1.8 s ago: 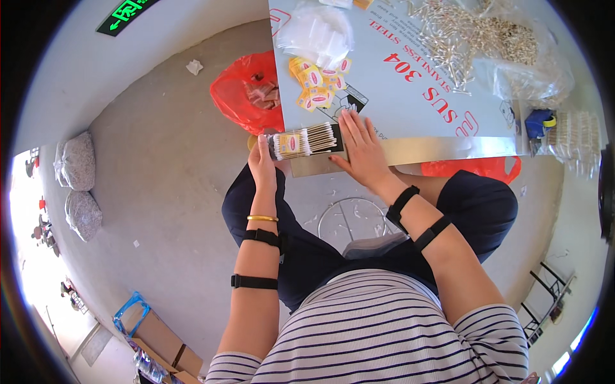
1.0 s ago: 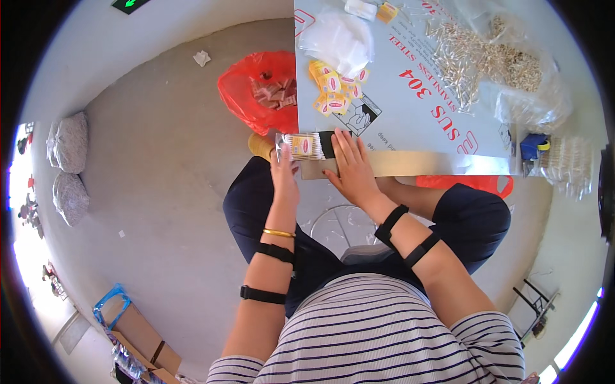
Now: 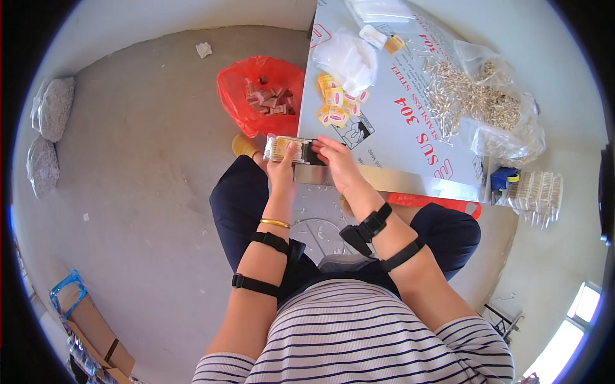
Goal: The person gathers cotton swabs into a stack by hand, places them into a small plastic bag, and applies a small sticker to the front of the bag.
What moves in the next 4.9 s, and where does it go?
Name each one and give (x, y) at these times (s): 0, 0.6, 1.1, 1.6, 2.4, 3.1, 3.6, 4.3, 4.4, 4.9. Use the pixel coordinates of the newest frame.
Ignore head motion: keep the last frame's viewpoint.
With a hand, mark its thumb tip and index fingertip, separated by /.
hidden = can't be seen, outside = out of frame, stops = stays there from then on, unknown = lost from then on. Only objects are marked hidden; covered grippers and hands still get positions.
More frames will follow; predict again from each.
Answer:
clear packet of cotton swabs with yellow label: (285, 149) (282, 146) (252, 140) (384, 254) (433, 261) (379, 173) (367, 180) (368, 178) stops
left hand: (293, 143)/(283, 138) (285, 138)/(284, 136) (228, 140)/(246, 131) (359, 278)/(333, 184) (412, 265)/(426, 250) (377, 169)/(376, 168) (364, 174)/(359, 176) (363, 172)/(355, 169) (371, 174)/(361, 170) (371, 172)/(368, 169)
right hand: (319, 147)/(315, 136) (309, 157)/(301, 149) (306, 168)/(300, 151) (385, 259)/(388, 249) (447, 273)/(455, 269) (388, 171)/(389, 170) (372, 178)/(374, 180) (375, 175)/(376, 175) (375, 179)/(377, 179) (379, 174)/(380, 173)

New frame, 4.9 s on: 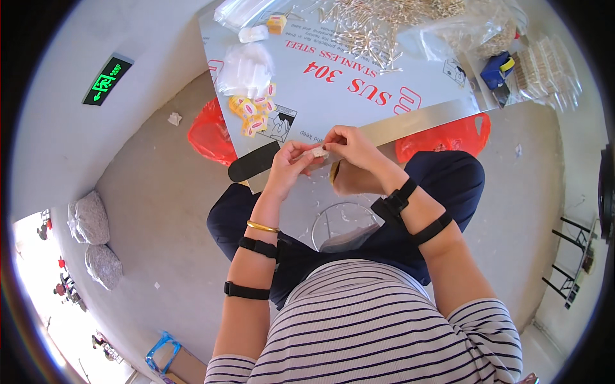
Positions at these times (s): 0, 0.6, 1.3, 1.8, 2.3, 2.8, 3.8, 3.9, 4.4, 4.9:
clear packet of cotton swabs with yellow label: (318, 155) (319, 154) (321, 157) (296, 158) (310, 161) (304, 155) (349, 261) (349, 264) (346, 279) (338, 276)
left hand: (310, 151)/(309, 150) (307, 148)/(308, 150) (309, 152)/(309, 151) (289, 154)/(286, 158) (301, 157)/(299, 156) (299, 157)/(311, 160) (338, 248)/(336, 234) (339, 250)/(338, 237) (342, 263)/(340, 259) (331, 259)/(332, 244)
right hand: (324, 148)/(326, 145) (325, 146)/(326, 142) (321, 150)/(323, 146) (329, 144)/(335, 142) (314, 156)/(318, 153) (322, 165)/(325, 163) (350, 284)/(326, 283) (350, 287)/(327, 288) (351, 313)/(324, 295) (350, 315)/(317, 285)

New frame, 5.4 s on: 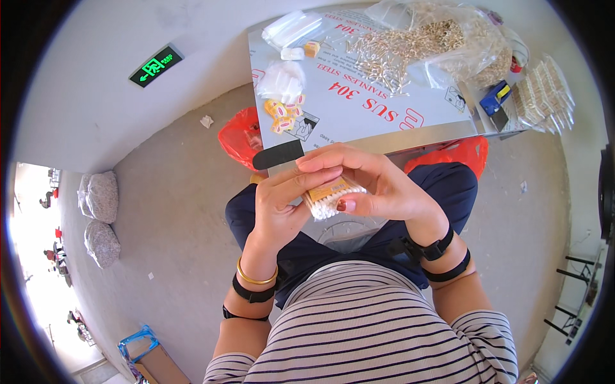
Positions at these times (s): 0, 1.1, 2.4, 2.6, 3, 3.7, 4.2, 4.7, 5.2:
small empty clear plastic bag: hidden hidden (263, 82) (269, 109) (293, 149) (311, 185) (312, 182) (311, 192) (287, 184)
left hand: (326, 194)/(333, 171) (244, 145)/(246, 145) (252, 84)/(255, 88) (256, 112)/(256, 118) (294, 157)/(295, 157) (310, 186)/(308, 189) (303, 181)/(283, 161) (288, 187)/(273, 168) (265, 200)/(246, 179)
right hand: (336, 210)/(305, 165) (358, 138)/(350, 138) (341, 134)/(345, 118) (318, 123)/(320, 120) (301, 153)/(304, 149) (316, 184)/(317, 179) (328, 185)/(330, 180) (333, 177)/(333, 176) (313, 176)/(313, 174)

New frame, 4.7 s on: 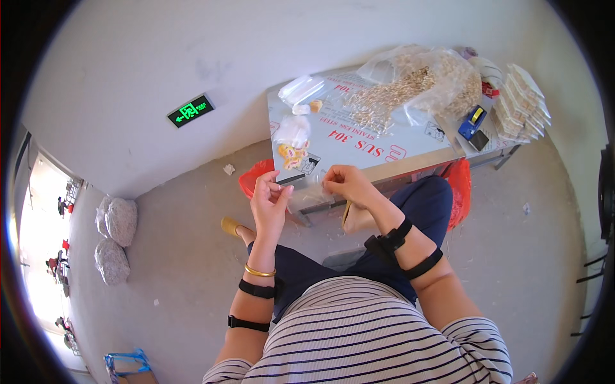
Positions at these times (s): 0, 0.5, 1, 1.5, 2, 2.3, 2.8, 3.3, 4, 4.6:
small empty clear plastic bag: (307, 194) (286, 189) (287, 186) (273, 186) (262, 193) (264, 190) (264, 190) (265, 190) (269, 188) (272, 191)
left hand: (290, 186)/(280, 172) (273, 199)/(260, 185) (298, 205)/(290, 170) (286, 205)/(277, 185) (267, 207)/(263, 190) (269, 206)/(268, 189) (268, 208)/(266, 189) (271, 206)/(269, 188) (272, 205)/(272, 187) (273, 197)/(270, 188)
right hand: (324, 184)/(324, 184) (309, 183)/(310, 184) (297, 190)/(299, 191) (297, 186)/(298, 189) (303, 142)/(302, 147) (301, 142)/(299, 147) (300, 146)/(301, 151) stops

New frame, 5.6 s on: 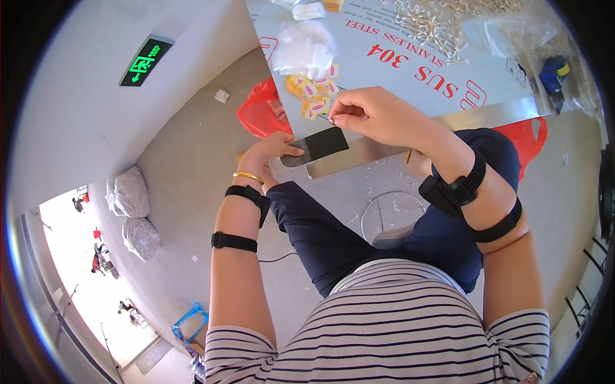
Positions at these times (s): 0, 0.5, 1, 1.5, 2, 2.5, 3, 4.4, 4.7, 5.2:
bunch of loose wooden cotton swabs: hidden hidden (461, 25) (414, 31) (413, 41) (403, 55) (398, 59) (406, 58) stops
left hand: (302, 154)/(301, 149) (307, 141)/(290, 137) (378, 111)/(368, 95) (386, 99)/(376, 73) (389, 104)/(379, 75) (390, 102)/(379, 75) (392, 107)/(376, 76) (385, 50)/(371, 28) (398, 65)/(383, 38) (398, 63)/(381, 35)
right hand: (337, 119)/(339, 118) (345, 112)/(347, 109) outside (425, 41)/(431, 18) (398, 50)/(397, 24) (401, 74)/(396, 45) (424, 64)/(422, 32) (432, 46)/(429, 25) (427, 65)/(425, 42) (426, 73)/(422, 45)

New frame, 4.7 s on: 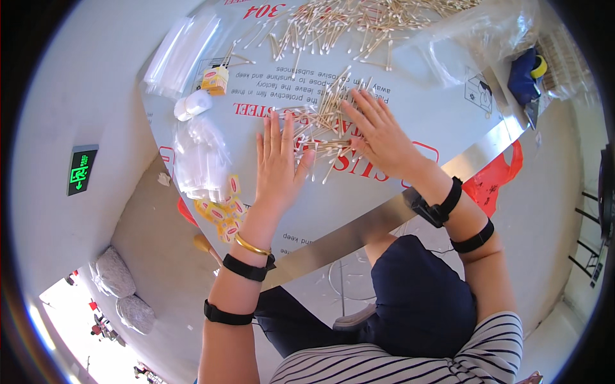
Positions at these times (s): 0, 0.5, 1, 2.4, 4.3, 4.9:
bunch of loose wooden cotton swabs: (327, 125) (325, 128) (316, 128) (316, 136) (315, 140) (311, 131)
left hand: (313, 150)/(287, 114) (312, 149)/(284, 112) (283, 143)/(270, 107) (307, 160)/(304, 109) (314, 174)/(283, 122) (310, 142)/(274, 105)
right hand: (354, 134)/(346, 101) (352, 151)/(339, 113) (344, 101)/(323, 81) (329, 160)/(313, 111) (351, 140)/(319, 111) (324, 148)/(317, 104)

